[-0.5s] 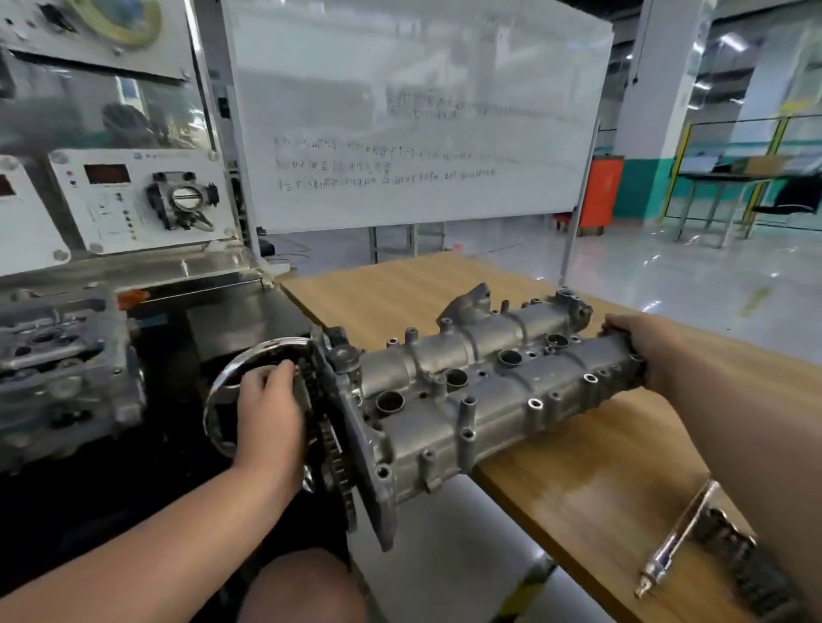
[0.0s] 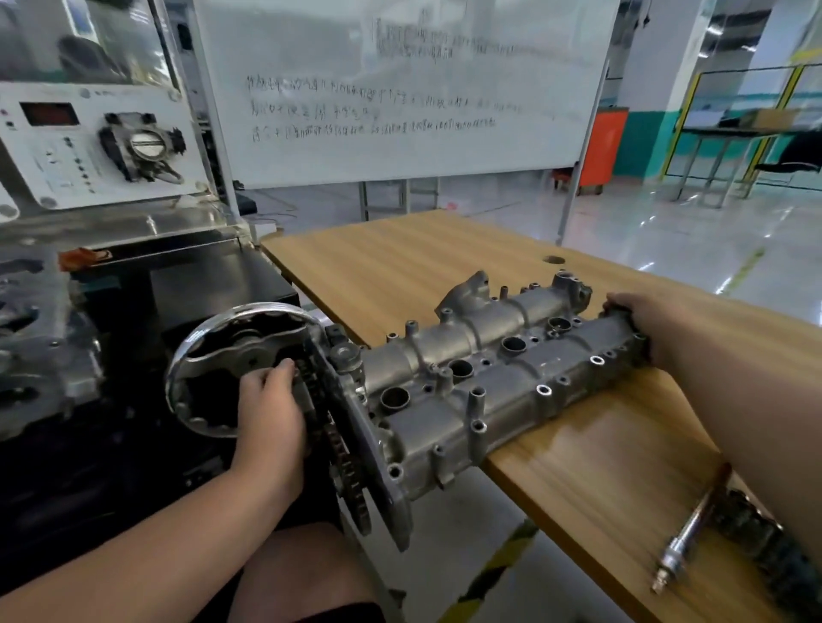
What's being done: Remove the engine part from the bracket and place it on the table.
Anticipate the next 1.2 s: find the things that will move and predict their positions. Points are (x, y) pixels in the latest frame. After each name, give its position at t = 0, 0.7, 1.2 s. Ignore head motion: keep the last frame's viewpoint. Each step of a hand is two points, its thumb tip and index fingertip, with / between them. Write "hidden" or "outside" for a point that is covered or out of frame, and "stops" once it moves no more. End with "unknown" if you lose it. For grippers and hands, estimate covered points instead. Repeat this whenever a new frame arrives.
gray metal camshaft housing with gears: (473, 388) (473, 382) (481, 365)
left hand: (288, 354)/(300, 366) (294, 356)/(281, 359) (330, 341)/(310, 353)
right hand: (601, 297)/(602, 310) (530, 315)/(547, 332) (542, 327)/(560, 357)

